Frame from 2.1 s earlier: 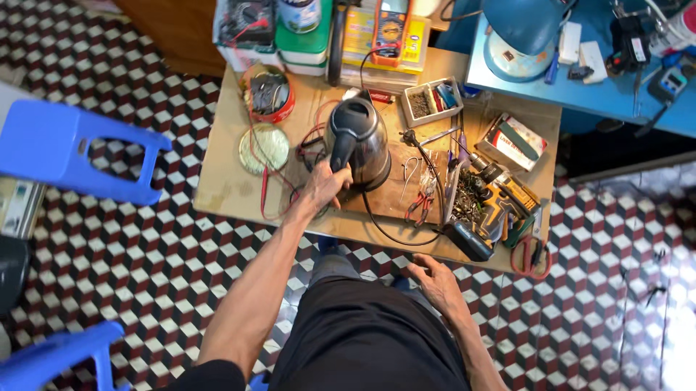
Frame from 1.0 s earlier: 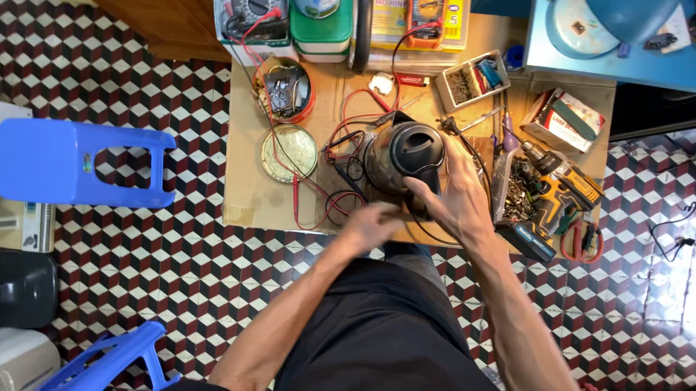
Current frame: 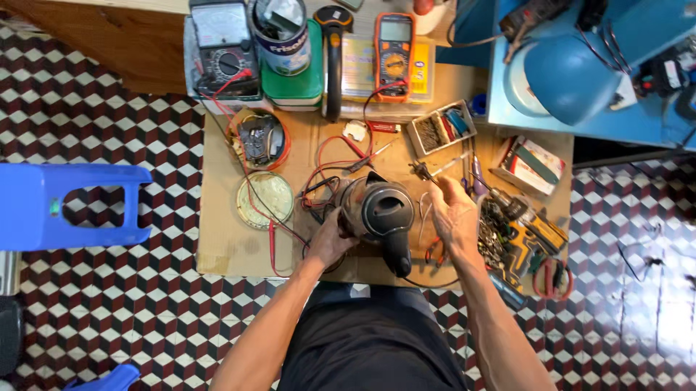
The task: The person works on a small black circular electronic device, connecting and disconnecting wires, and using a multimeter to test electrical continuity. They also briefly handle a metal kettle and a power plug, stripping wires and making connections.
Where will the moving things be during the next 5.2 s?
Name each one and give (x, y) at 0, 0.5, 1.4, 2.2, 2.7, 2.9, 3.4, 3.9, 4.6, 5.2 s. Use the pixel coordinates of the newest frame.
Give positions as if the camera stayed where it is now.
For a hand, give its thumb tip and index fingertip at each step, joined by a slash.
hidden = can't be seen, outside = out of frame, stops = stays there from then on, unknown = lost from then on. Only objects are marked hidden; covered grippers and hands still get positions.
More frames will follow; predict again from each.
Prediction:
steel electric kettle with black handle: (377, 212) (398, 216) stops
black power plug with cord: (421, 171) (431, 174) (447, 190) (475, 252) (438, 311) (422, 320) (467, 292) (445, 259) (471, 290) (441, 318)
red multimeter probe: (272, 238) (272, 238) hidden hidden (293, 249) (292, 246) (322, 222) (314, 324) (409, 345) (439, 355)
black multimeter probe: hidden hidden hidden hidden hidden hidden hidden (323, 316) (389, 330) (458, 344)
left hand: (363, 237)/(353, 202) (343, 211)/(336, 203) (325, 182)/(321, 177) (301, 216)/(295, 226) (302, 256)/(286, 260) (300, 253)/(291, 256) (341, 225)/(328, 230) (332, 317)/(322, 317) (419, 352)/(417, 337) (461, 355)/(441, 351)
right hand: (431, 186)/(438, 176) (447, 196)/(453, 186) (465, 204)/(474, 198) (485, 254)/(487, 248) (444, 311)/(452, 296) (436, 324)/(434, 308) (462, 298)/(465, 288) (435, 282)/(440, 275) (484, 320)/(471, 297) (458, 364)/(455, 329)

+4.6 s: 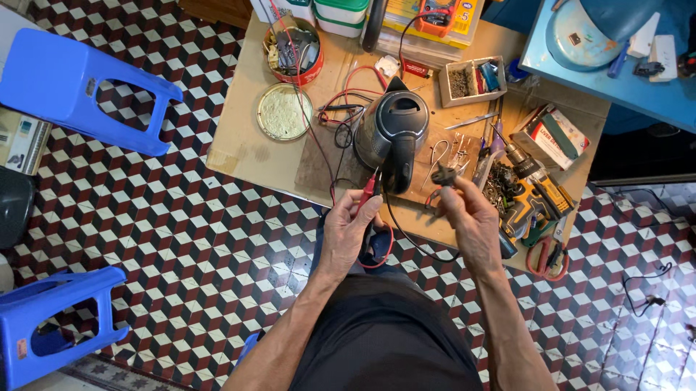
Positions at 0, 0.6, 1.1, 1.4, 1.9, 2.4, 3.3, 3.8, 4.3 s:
black power plug with cord: (444, 176) (408, 193) (418, 194) (412, 208) (408, 210) (380, 192) (364, 178) (360, 177) (359, 172)
red multimeter probe: (368, 191) (393, 213) (393, 206) (395, 202) (390, 207) (365, 193) hidden hidden hidden
black multimeter probe: (354, 199) (416, 217) (410, 235) (414, 247) (411, 248) (411, 222) hidden hidden hidden
left hand: (376, 203)/(378, 199) (416, 226)/(398, 224) (382, 216)/(387, 211) (385, 209)/(386, 185) (393, 205)/(399, 199) (372, 185)/(377, 183) (356, 173)/(354, 173) (354, 171)/(353, 170) (350, 167)/(352, 168)
right hand: (448, 192)/(441, 179) (410, 222)/(417, 200) (435, 212)/(427, 207) (434, 219)/(424, 216) (430, 222)/(419, 219) (441, 210)/(418, 201) (364, 180)/(360, 176) (365, 177)/(360, 175) (366, 173)/(358, 171)

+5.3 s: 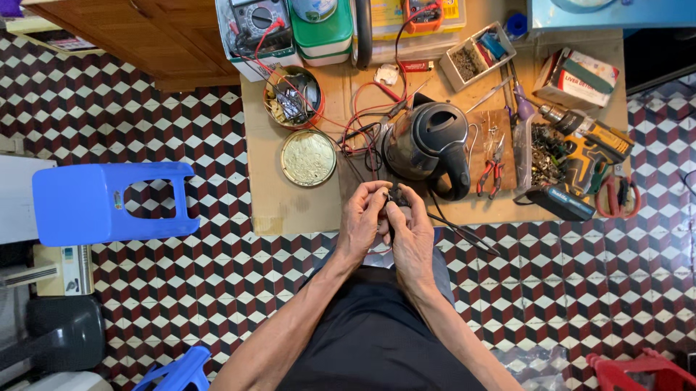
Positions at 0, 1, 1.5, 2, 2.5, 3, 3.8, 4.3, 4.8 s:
black power plug with cord: (395, 197) (393, 211) (380, 214) (383, 214) (382, 215) (383, 213) (398, 217) (395, 215) (504, 202)
black multimeter probe: hidden hidden (372, 248) (373, 248) (371, 249) (371, 248) (374, 248) (374, 243) (323, 186)
left hand: (382, 192)/(390, 188) (381, 209)/(385, 203) (374, 208)/(376, 204) (377, 205)/(376, 203) (375, 205)/(374, 203) (376, 207)/(377, 206) (386, 211)/(389, 209) (382, 206)/(389, 208) (343, 175)/(344, 189)
right hand: (392, 206)/(395, 186) (381, 221)/(393, 201) (458, 197)/(481, 182) (438, 179)/(464, 180) (429, 185)/(456, 186) (460, 194)/(479, 164) (403, 230)/(398, 209) (404, 227)/(401, 210) (494, 203)/(500, 203)

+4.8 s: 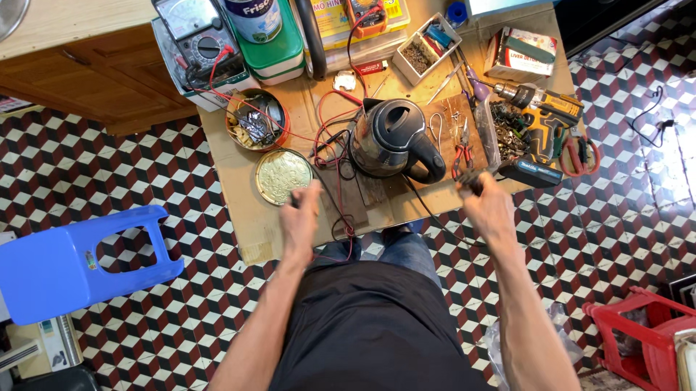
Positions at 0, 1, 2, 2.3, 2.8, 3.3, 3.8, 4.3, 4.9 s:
steel electric kettle with black handle: (389, 137) (559, 167) outside outside outside outside hidden hidden hidden
black power plug with cord: (471, 181) (442, 130) (442, 130) (442, 130) (442, 130) (442, 130) (442, 130) (442, 130) (441, 110)
red multimeter probe: hidden hidden hidden hidden hidden hidden hidden (391, 158) (353, 143)
black multimeter probe: (295, 200) (313, 164) (344, 295) (287, 368) outside (347, 319) (392, 234) (400, 162) (350, 136)
left hand: (312, 185)/(316, 198) (325, 153)/(340, 172) (363, 294)/(343, 310) (311, 362)/(296, 373) outside (394, 324)/(393, 320) (403, 217)/(406, 218) (382, 183)/(385, 176) (349, 149)/(348, 151)
right hand: (462, 184)/(467, 183) (517, 215)/(530, 210) outside outside outside outside (388, 250)/(389, 245) (388, 170)/(380, 172) (450, 118)/(447, 110)

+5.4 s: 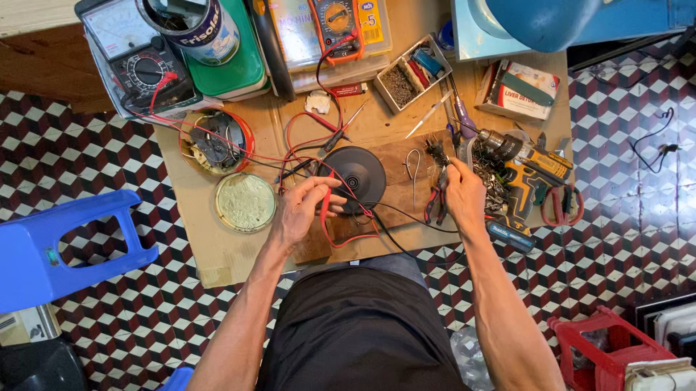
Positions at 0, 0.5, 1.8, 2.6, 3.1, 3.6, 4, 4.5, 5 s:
black power plug with cord: (436, 151) (437, 143) (396, 189) (377, 197) (379, 199) (378, 203) stops
red multimeter probe: (327, 195) (309, 179) (316, 178) (331, 182) (336, 186) (335, 193) stops
black multimeter probe: (316, 177) (301, 157) (316, 165) hidden hidden hidden hidden hidden hidden
left hand: (322, 185)/(336, 179) (306, 181)/(304, 163) (320, 177)/(323, 173) (342, 180)/(338, 175) (346, 182)/(344, 174) (346, 189)/(345, 177) stops
right hand: (451, 168)/(449, 163) (439, 141)/(437, 139) (396, 183)/(393, 175) (380, 194)/(377, 187) (381, 196)/(378, 189) (380, 198)/(378, 193) stops

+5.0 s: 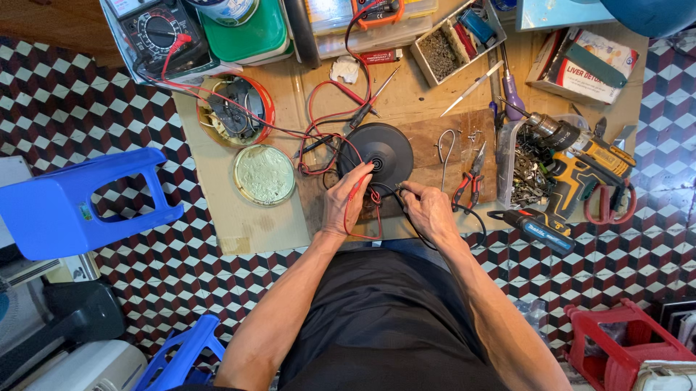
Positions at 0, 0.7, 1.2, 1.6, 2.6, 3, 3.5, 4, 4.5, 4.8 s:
black power plug with cord: (403, 192) (401, 189) (404, 191) (402, 189) (403, 192) (405, 193) (410, 193) (417, 185) (423, 176) (429, 177)
red multimeter probe: (358, 185) (354, 183) (354, 188) (356, 181) (358, 182) (354, 181) (360, 182) (359, 178) (358, 183) (393, 164)
left hand: (369, 179)/(370, 165) (364, 179)/(364, 167) (368, 183)/(368, 171) (366, 180)/(363, 170) (368, 180)/(366, 170) (366, 178)/(364, 170) (369, 180)/(367, 172) (368, 177)/(366, 168) (374, 183)/(373, 176) (411, 173)/(426, 158)
right hand: (408, 193)/(406, 184) (406, 190)/(404, 182) (411, 195)/(406, 188) (407, 191)/(405, 182) (408, 193)/(405, 183) (407, 193)/(405, 185) (412, 192)/(410, 183) (420, 186)/(420, 176) (433, 180)/(428, 172) (448, 175)/(434, 162)

